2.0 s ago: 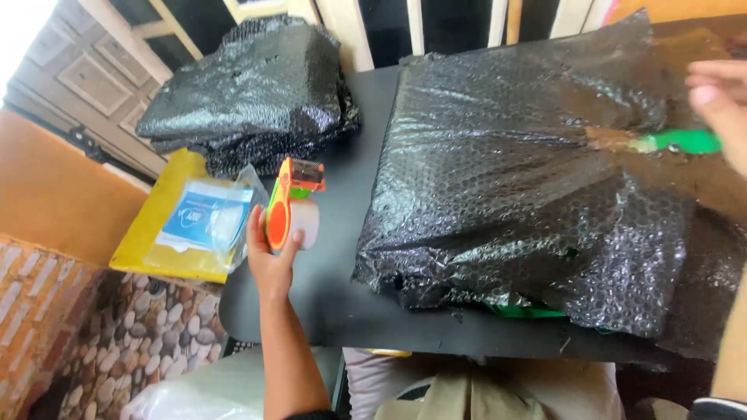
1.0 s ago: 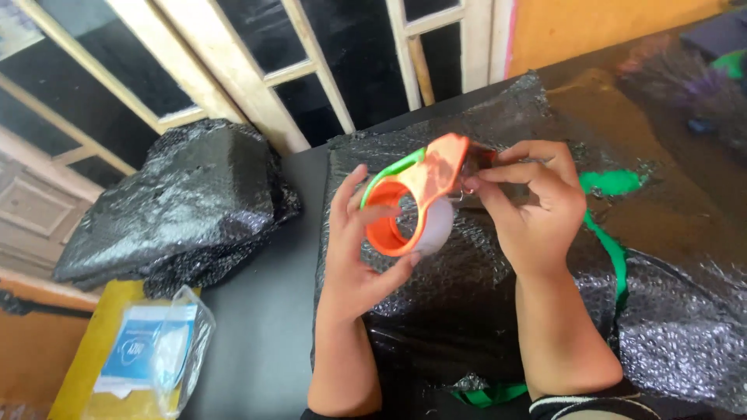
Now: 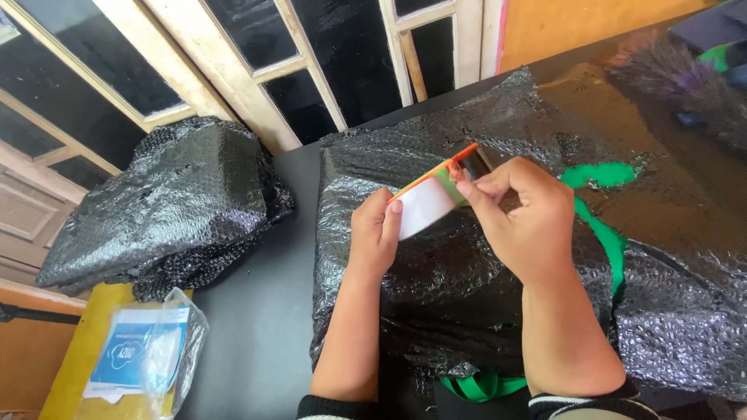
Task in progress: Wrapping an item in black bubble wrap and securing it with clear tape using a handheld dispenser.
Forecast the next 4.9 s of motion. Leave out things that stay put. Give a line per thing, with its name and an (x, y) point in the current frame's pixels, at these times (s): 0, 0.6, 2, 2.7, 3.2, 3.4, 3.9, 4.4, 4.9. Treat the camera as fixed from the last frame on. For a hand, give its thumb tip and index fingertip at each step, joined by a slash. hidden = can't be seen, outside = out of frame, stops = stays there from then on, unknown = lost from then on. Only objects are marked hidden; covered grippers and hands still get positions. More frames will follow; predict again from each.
orange and green tape dispenser: (432, 195) (437, 212) (426, 191) (445, 222) (422, 210) (418, 208) (400, 207) (382, 214) (391, 219)
strip of clear tape: hidden (527, 202) (476, 223) (529, 169) (511, 162) (512, 163) (462, 185) (453, 184) (456, 189)
left hand: (395, 202)/(396, 218) (419, 238)/(392, 232) (403, 206)/(405, 208) (388, 208)/(400, 214) (375, 207)/(368, 221) (379, 209)/(369, 220) (375, 223)/(360, 228) (368, 242)/(348, 250) (386, 240)/(358, 254)
right hand: (460, 179)/(482, 193) (572, 176)/(605, 194) (500, 244)/(535, 255) (566, 129)/(597, 148) (541, 131)/(571, 148) (541, 130)/(570, 149) (484, 151)/(507, 157) (470, 156)/(492, 163) (461, 154)/(483, 161)

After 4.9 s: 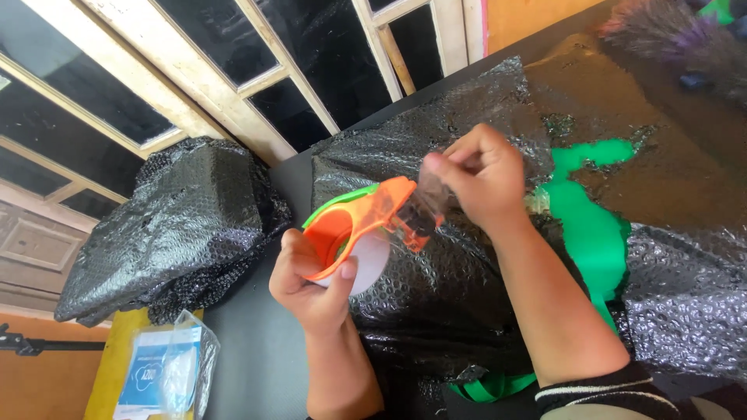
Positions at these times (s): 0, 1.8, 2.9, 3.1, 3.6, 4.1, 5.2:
orange and green tape dispenser: (362, 233) (231, 408) stops
green bags wrapped in black bubble wrap: (490, 243) (490, 243) (490, 243) (490, 243) (474, 296) (472, 293) (475, 285)
strip of clear tape: (430, 192) hidden outside (656, 209) (574, 179) (544, 167) (544, 177)
left hand: (353, 259)/(329, 274) (334, 306)/(315, 261) (324, 367)/(286, 305) (428, 351)/(423, 291) (494, 317)/(483, 273) (494, 267)/(500, 261) (527, 262)/(522, 244)
right hand: (430, 157)/(454, 160) outside (638, 279)/(700, 164) (613, 307)/(620, 217) (597, 277)/(556, 178) (566, 259)/(543, 158) (557, 274)/(551, 172)

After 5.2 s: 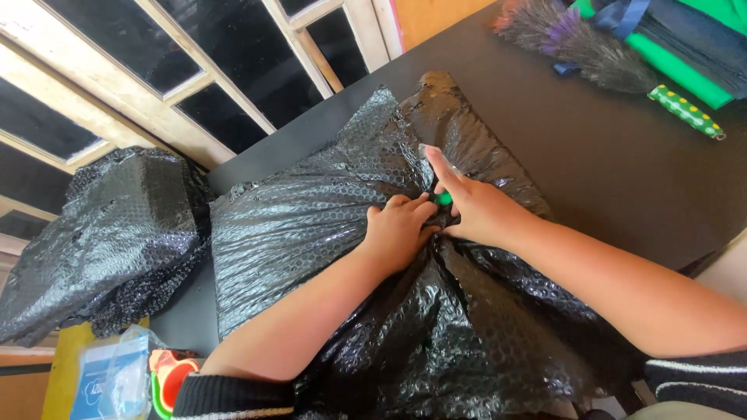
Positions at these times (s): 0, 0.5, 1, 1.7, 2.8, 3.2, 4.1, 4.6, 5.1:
green bags wrapped in black bubble wrap: (403, 257) (403, 256) (394, 254) (390, 259) (390, 265) (386, 265) (381, 254) stops
strip of clear tape: (428, 153) (500, 266) (566, 283) (550, 378) (572, 301) (542, 269) (441, 160) (421, 171) (414, 176)
left hand: (435, 229)/(431, 214) (441, 226)/(433, 208) (440, 223)/(429, 210) (443, 208)/(431, 224) (461, 269)/(463, 222) (462, 272)/(462, 224) (407, 183)/(419, 166) (434, 187)/(446, 174) (442, 187)/(447, 188)
right hand: (449, 234)/(432, 148) (475, 355)/(484, 240) (537, 315)/(538, 289) (474, 364)/(478, 361) (552, 386)/(589, 291) (577, 333)/(549, 249) (530, 133)/(432, 144) (512, 144)/(413, 161) (508, 150)/(411, 168)

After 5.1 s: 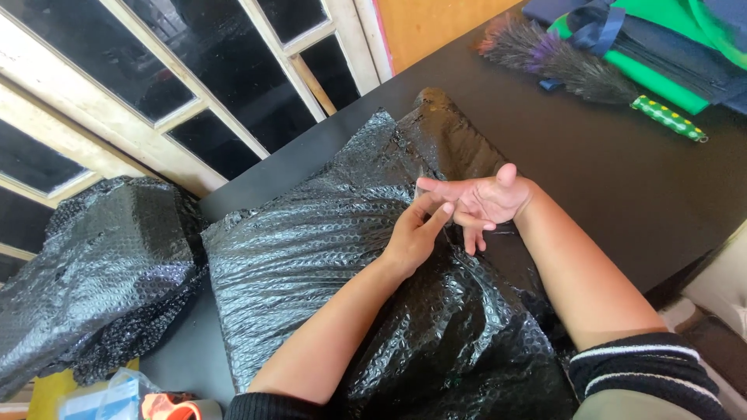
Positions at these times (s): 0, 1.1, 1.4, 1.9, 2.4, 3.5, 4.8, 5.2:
green bags wrapped in black bubble wrap: (391, 274) (391, 274) (391, 274) (404, 279) (409, 279) (399, 271) stops
strip of clear tape: (425, 194) (453, 147) (481, 81) (481, 147) (479, 150) (502, 134) (463, 186) (463, 181)
left hand: (455, 203)/(458, 203) (416, 192)/(398, 168) (419, 288)/(403, 244) (415, 262)/(401, 229) (363, 239)/(372, 233) (448, 252)/(452, 222) stops
right hand: (517, 163)/(419, 186) (471, 144)/(472, 144) (470, 166)/(474, 109) (475, 213)/(462, 142) (449, 241)/(463, 147) (486, 194)/(489, 128) (475, 176)/(480, 170) (475, 175)/(480, 167)

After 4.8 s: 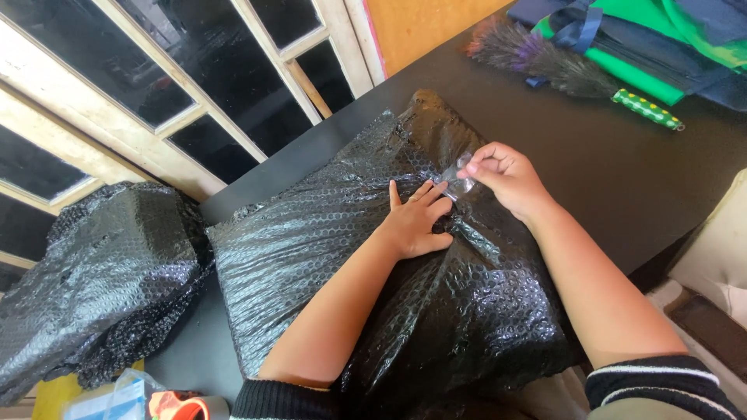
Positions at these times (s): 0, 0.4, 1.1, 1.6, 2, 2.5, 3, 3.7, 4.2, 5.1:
strip of clear tape: (456, 177) (456, 174) (437, 159) (463, 149) (450, 165) (443, 169) (443, 176) (447, 166) (442, 176) (444, 178)
left hand: (448, 240)/(443, 218) (447, 238)/(443, 217) (447, 237)/(465, 205) (443, 217)/(459, 208) (462, 226)/(462, 212) (460, 222)/(457, 221) (459, 224)/(461, 217) (463, 229)/(468, 208) (459, 229)/(465, 204) (455, 213)/(467, 192)
right hand: (467, 167)/(472, 161) (468, 167)/(472, 160) (443, 156)/(456, 146) (465, 145)/(490, 135) (455, 159)/(475, 155) (447, 162)/(468, 159) (436, 187)/(457, 165) (449, 166)/(462, 163) (454, 174)/(462, 166) (469, 194)/(454, 178)

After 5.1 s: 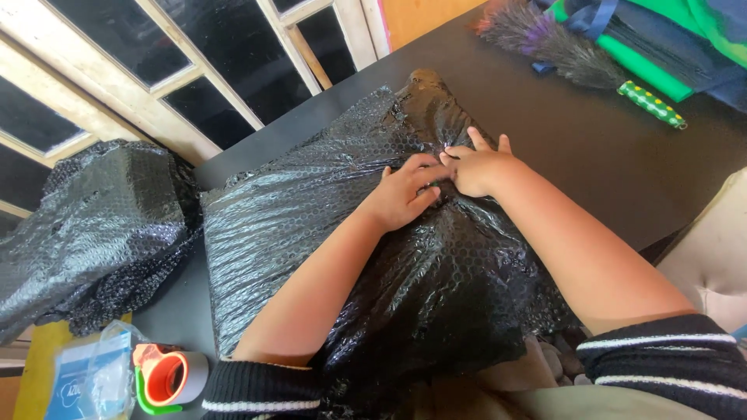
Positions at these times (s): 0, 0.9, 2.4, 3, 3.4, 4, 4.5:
orange and green tape dispenser: (168, 377) (168, 377) (168, 377) (168, 377) (168, 377) (160, 375) (203, 365)
green bags wrapped in black bubble wrap: (388, 236) (386, 232) (364, 195) (356, 169) (356, 171) (355, 181) (355, 181)
strip of clear tape: (435, 157) (387, 86) stops
left hand: (437, 191)/(451, 171) (439, 189)/(425, 143) (279, 299)/(225, 281) (215, 278)/(185, 260) (216, 293)/(205, 263) (194, 373)/(124, 380) (215, 395)/(180, 370)
right hand: (457, 175)/(445, 158) (463, 171)/(449, 128) (423, 263)/(416, 206) (404, 188)/(409, 161) (406, 202)/(405, 197) (552, 134)/(521, 135) (552, 274)/(532, 259)

